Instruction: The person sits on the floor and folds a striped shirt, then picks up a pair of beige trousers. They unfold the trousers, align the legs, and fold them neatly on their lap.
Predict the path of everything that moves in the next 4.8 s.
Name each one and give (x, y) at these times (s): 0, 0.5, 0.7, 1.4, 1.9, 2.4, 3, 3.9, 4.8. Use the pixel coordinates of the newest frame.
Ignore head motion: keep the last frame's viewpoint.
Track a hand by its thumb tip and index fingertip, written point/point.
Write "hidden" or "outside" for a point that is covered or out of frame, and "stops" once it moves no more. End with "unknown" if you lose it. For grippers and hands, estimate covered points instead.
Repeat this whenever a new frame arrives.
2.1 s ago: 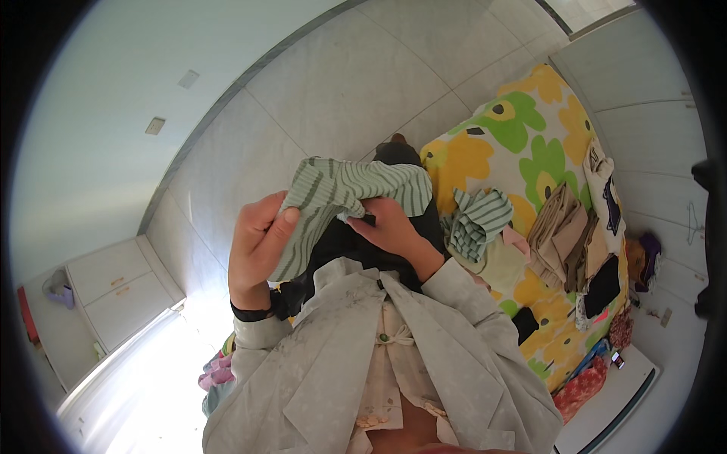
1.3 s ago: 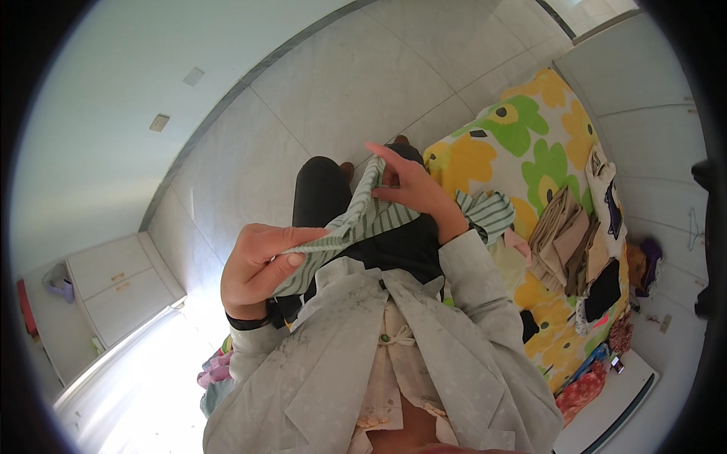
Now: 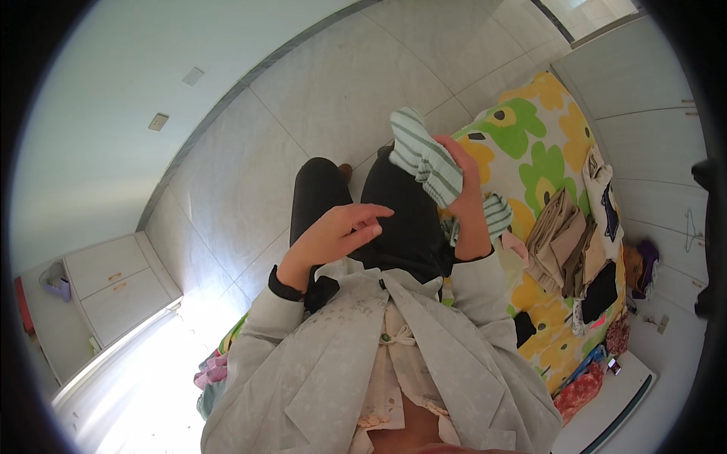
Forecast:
green striped shirt: (426, 159) (396, 191) (401, 185) (393, 186) (414, 177) (362, 186) (383, 200) (473, 221) (503, 228)
left hand: (378, 233)/(389, 215) (361, 193)/(372, 185) (369, 207)/(376, 187) (343, 197)/(347, 187) (353, 194)/(355, 188) (332, 183)/(343, 169) (355, 198)/(361, 177) (356, 193)/(367, 188) (358, 189)/(369, 186)
right hand: (427, 164)/(429, 141) (396, 198)/(398, 167) (406, 200)/(405, 173) (425, 197)/(414, 174) (442, 179)/(422, 163) (397, 199)/(387, 177) (396, 204)/(387, 193) (473, 223)/(498, 219) (503, 249)/(517, 247)

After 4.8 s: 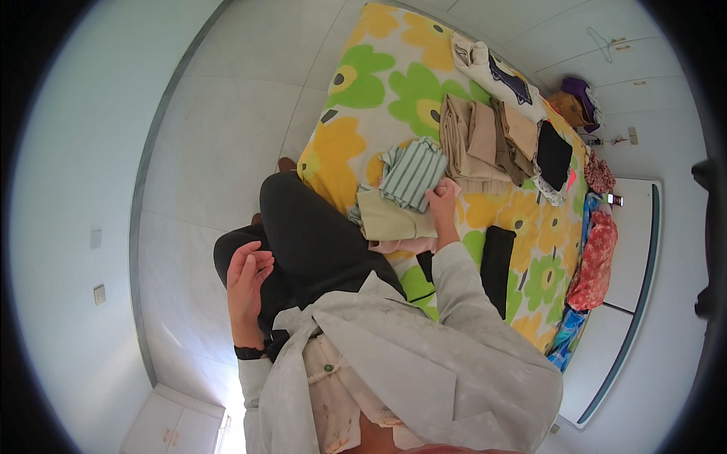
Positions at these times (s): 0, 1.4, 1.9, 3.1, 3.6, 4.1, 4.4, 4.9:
green striped shirt: (413, 174) (426, 176) (475, 230) stops
pale green and pink clothes bundle: (398, 219) (407, 235) (457, 275) (433, 277) stops
beige trousers: (459, 143) (459, 143) (459, 143) (459, 143) (454, 132) (451, 138) (441, 142) (355, 181)
right hand: (427, 191)/(440, 178) (429, 212)/(426, 203) (474, 263)/(470, 255) (455, 189)/(468, 168) (448, 172)/(458, 158) (452, 176)/(452, 167) (446, 181)/(443, 165) (394, 183)/(391, 153)

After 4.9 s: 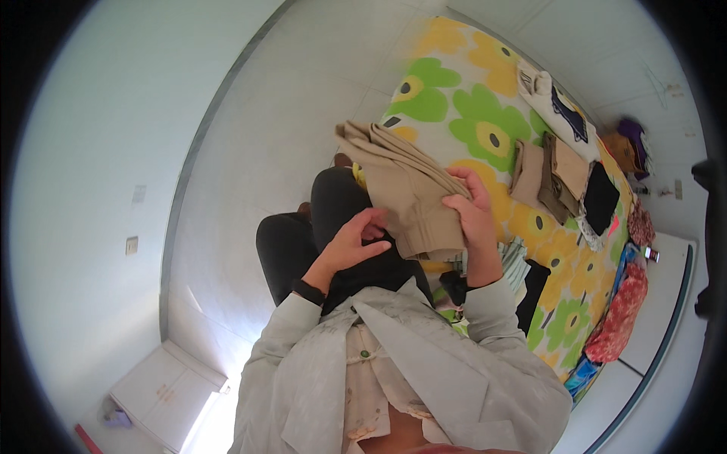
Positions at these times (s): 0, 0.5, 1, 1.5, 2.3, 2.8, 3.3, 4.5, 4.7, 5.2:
beige trousers: (409, 191) (358, 208) (356, 212) (372, 191) (378, 188) (372, 189) (396, 194) (393, 194) (389, 195) (395, 212)
left hand: (386, 248)/(384, 214) (355, 234)/(352, 208) (213, 240)/(227, 224) (265, 203)/(272, 194) (308, 225)/(301, 210) (292, 215)/(293, 210) (269, 210)/(275, 202) (283, 225)/(277, 210) (280, 235)/(278, 221) (299, 244)/(286, 227)
right hand: (445, 200)/(447, 170) (387, 200)/(387, 185) (545, 177)/(537, 172) (493, 180)/(494, 174) (456, 236)/(460, 208) (470, 211)/(473, 206) (554, 196)/(553, 194) (419, 232)/(419, 213) (402, 225)/(396, 211) (408, 214)/(405, 221)

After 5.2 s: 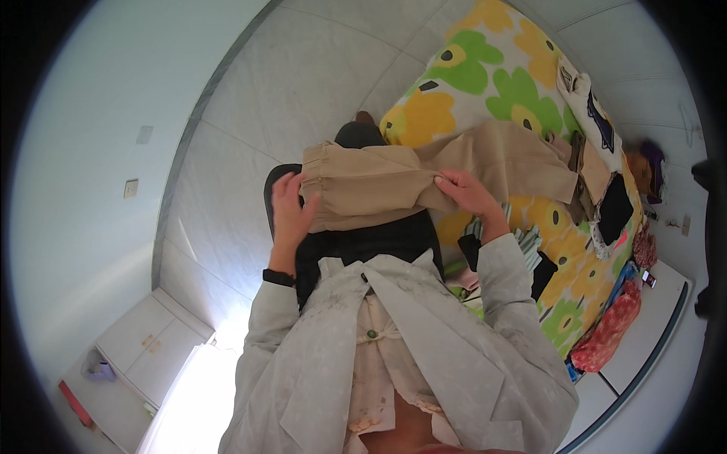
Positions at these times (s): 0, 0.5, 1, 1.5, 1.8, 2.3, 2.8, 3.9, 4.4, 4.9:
beige trousers: (426, 176) (431, 175) (426, 176) (420, 178) (418, 177) (418, 178) (419, 175) (419, 176) (433, 172) (414, 158)
left hand: (315, 196)/(303, 176) (340, 167)/(339, 167) (344, 197)/(336, 199) (340, 200)/(336, 199) (340, 199)/(336, 197) (352, 200)/(346, 198) (339, 193)/(335, 192) (325, 183)/(323, 185) (375, 189)/(368, 191) (279, 185)/(281, 192)
right hand: (436, 181)/(431, 188) (444, 180)/(444, 192) (433, 190)/(437, 191) (363, 206)/(362, 195) (373, 200)/(373, 195) (372, 199)/(371, 191) (409, 194)/(408, 187) (432, 181)/(431, 183) (421, 188)/(423, 186) (439, 197)/(443, 190)

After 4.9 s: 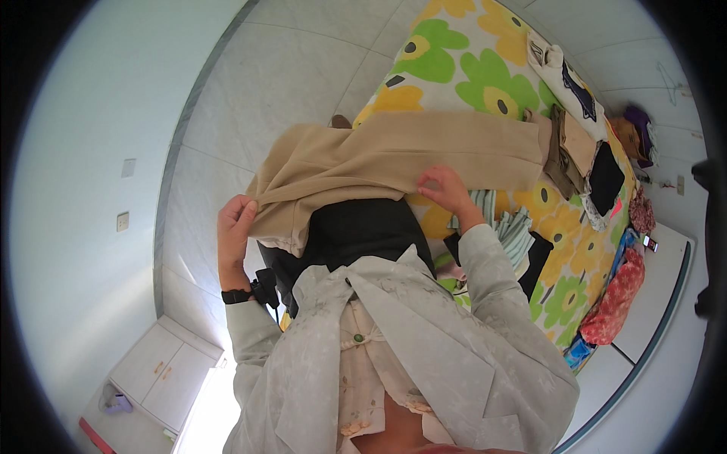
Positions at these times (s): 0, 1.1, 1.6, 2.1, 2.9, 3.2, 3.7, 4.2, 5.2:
beige trousers: (386, 157) (400, 158) (393, 174) (391, 174) (389, 177) (391, 174) stops
left hand: (255, 202)/(259, 209) (303, 190)/(303, 185) (290, 207)/(295, 217) (295, 197)/(294, 206) (300, 194)/(297, 201) (291, 197)/(288, 203) (237, 228)/(241, 237) (206, 234)/(214, 242) (211, 235)/(218, 244)
right hand: (420, 191)/(423, 183) (479, 169)/(477, 165) (453, 132)/(457, 135) (448, 153)/(451, 150) (463, 161)/(462, 163) (468, 158)/(467, 161) (448, 168)/(451, 169) (446, 204)/(446, 207) (539, 171)/(534, 168)

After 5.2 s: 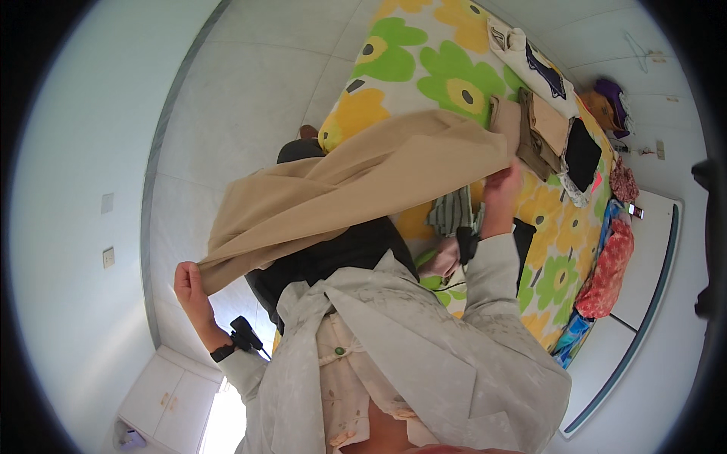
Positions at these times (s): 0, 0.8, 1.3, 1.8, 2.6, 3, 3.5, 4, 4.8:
beige trousers: (358, 179) (356, 169) (353, 171) (357, 165) (361, 160) (359, 164) (362, 166) (366, 165) (368, 163)
left hand: (191, 264)/(199, 272) (235, 255)/(236, 263) (235, 257)/(236, 262) (243, 249)/(244, 253) (243, 249)/(242, 251) (247, 243)/(246, 246) (265, 194)/(260, 191) (275, 214)/(273, 216) (310, 180)/(301, 183)
right hand: (512, 157)/(506, 154) (439, 165)/(435, 162) (422, 141)/(424, 149) (447, 158)/(447, 157) (420, 184)/(420, 189) (429, 187)/(429, 191) (438, 200)/(438, 206) (426, 212)/(428, 218) (425, 210)/(425, 215)

